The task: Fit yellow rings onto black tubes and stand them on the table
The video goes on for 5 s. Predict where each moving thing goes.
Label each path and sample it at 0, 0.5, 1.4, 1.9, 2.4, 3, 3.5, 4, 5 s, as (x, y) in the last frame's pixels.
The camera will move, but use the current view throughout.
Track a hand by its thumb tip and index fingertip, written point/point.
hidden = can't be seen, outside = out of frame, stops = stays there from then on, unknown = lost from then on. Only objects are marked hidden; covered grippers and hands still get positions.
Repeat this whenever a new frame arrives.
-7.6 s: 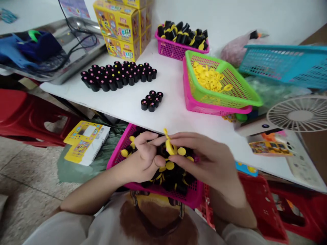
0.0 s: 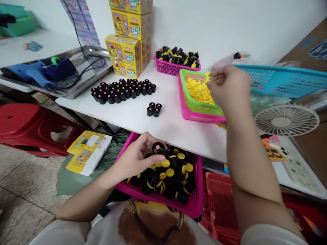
black tube: (158, 148) (152, 151) (150, 161) (158, 172) (162, 174) (145, 160) hidden hidden hidden
yellow ring cap: (207, 80) (159, 148) (149, 155) (157, 163) (162, 164) (146, 157) hidden hidden hidden
black tube: (150, 112) (150, 112) (150, 112) (150, 112) (150, 112) (150, 112) (150, 112) (146, 109) (147, 152)
left hand: (164, 157)/(158, 148) (159, 159)/(156, 146) (150, 144)/(156, 142) (161, 151)/(161, 167) (152, 152)/(166, 147) (139, 160)/(144, 146) (149, 118)/(144, 105) (153, 117)/(148, 106) (153, 154)/(149, 132)
right hand: (203, 87)/(205, 80) (160, 147)/(159, 141) (149, 168)/(150, 152) (162, 170)/(158, 160) (161, 171)/(157, 160) (157, 169)/(157, 147) unknown

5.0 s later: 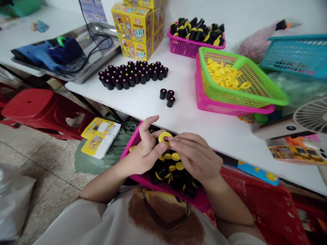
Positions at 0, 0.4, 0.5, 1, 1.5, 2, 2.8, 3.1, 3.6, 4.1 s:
black tube: (162, 144) (168, 156) (169, 156) (165, 167) (163, 173) hidden hidden hidden hidden hidden
yellow ring cap: (165, 139) (169, 148) (168, 148) (178, 163) (166, 168) hidden hidden hidden hidden hidden
black tube: (163, 94) (163, 94) (163, 94) (163, 94) (163, 94) (163, 94) (158, 108) (163, 132) (160, 142) (164, 152)
yellow ring cap: hidden hidden hidden hidden hidden hidden (241, 72) (173, 132) (165, 140) (164, 145)
left hand: (167, 146)/(163, 121) (166, 138)/(167, 126) (169, 136)/(171, 126) (173, 173)/(177, 145) (167, 181)/(168, 161) (157, 108)/(160, 94) (165, 114)/(158, 107) (169, 138)/(169, 115) (167, 142)/(173, 134) (162, 132)/(166, 132)
right hand: (177, 148)/(169, 142) (169, 159)/(168, 145) (171, 156)/(168, 146) (189, 175)/(181, 153) (173, 177)/(164, 154) (221, 81)/(223, 76) (229, 71)/(237, 76) (178, 123)/(173, 120) (168, 136)/(166, 132) (162, 161)/(165, 138)

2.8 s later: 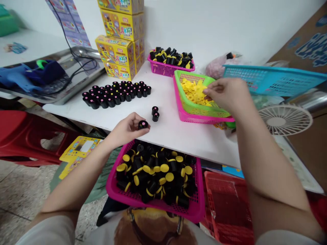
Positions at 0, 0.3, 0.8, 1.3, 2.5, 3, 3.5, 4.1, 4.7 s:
black tube: (143, 125) (148, 149) (147, 158) (151, 169) (159, 183) (135, 158) hidden hidden hidden
yellow ring cap: (207, 92) (159, 147) (153, 154) (151, 160) (162, 172) (137, 155) hidden hidden hidden
black tube: (155, 117) (155, 117) (155, 117) (155, 117) (155, 117) (155, 117) (156, 116) (155, 150) (149, 164)
yellow ring cap: hidden hidden hidden hidden hidden hidden hidden (165, 145) (152, 163)
left hand: (150, 130)/(143, 124) (153, 155)/(151, 134) (153, 158)/(158, 149) (146, 151)/(151, 149) (144, 163)/(157, 154) (141, 160)/(142, 148) (159, 121)/(152, 110) (161, 154)/(155, 144) (155, 168)/(153, 156)
right hand: (197, 92)/(204, 95) (160, 141)/(155, 138) (153, 152)/(151, 149) (149, 179)/(148, 157) unknown

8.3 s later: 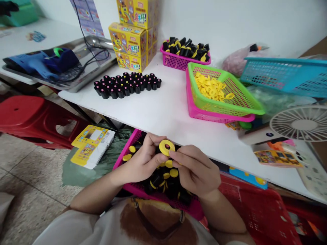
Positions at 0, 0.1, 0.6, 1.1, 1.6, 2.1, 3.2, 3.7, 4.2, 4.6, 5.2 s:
black tube: (160, 150) (159, 150) (160, 161) (167, 164) hidden hidden hidden hidden hidden hidden hidden
yellow ring cap: (167, 147) (165, 146) (163, 154) (168, 155) (167, 163) hidden hidden hidden hidden hidden hidden
bunch of black tubes: (105, 91) (105, 91) (105, 91) (105, 91) (105, 91) (105, 91) (114, 94) (120, 99) (126, 103) (134, 104) (145, 105)
left hand: (165, 155)/(164, 144) (163, 156)/(164, 146) (158, 146)/(157, 139) (164, 146)/(166, 142) (168, 173)/(171, 155) (118, 113)/(114, 100) (97, 78)/(109, 84) unknown
right hand: (177, 157)/(167, 151) (177, 159)/(166, 154) (163, 169)/(162, 155) (169, 171)/(168, 154) (165, 167)/(155, 151) (184, 170)/(178, 156) (177, 170)/(171, 164) (178, 171)/(171, 166) (177, 168)/(169, 161) (154, 134)/(151, 115) (148, 94)/(151, 91)

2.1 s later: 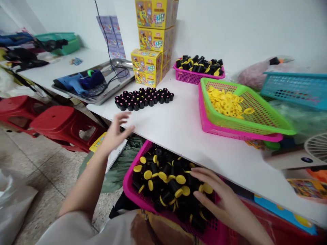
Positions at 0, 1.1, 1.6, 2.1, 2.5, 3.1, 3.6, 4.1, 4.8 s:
bunch of black tubes: (124, 103) (131, 107) (135, 111) (141, 115) (147, 116) (158, 118) (172, 123) stops
black tube: hidden hidden hidden hidden hidden hidden hidden (166, 130) (178, 159)
left hand: (133, 126)/(131, 114) (118, 93)/(127, 98) unknown
right hand: (197, 191)/(190, 174) (189, 190)/(182, 182) (190, 191)/(182, 184) (189, 188)/(181, 178) (166, 148)/(164, 128) (162, 108)/(164, 104) (178, 110)/(178, 107) unknown

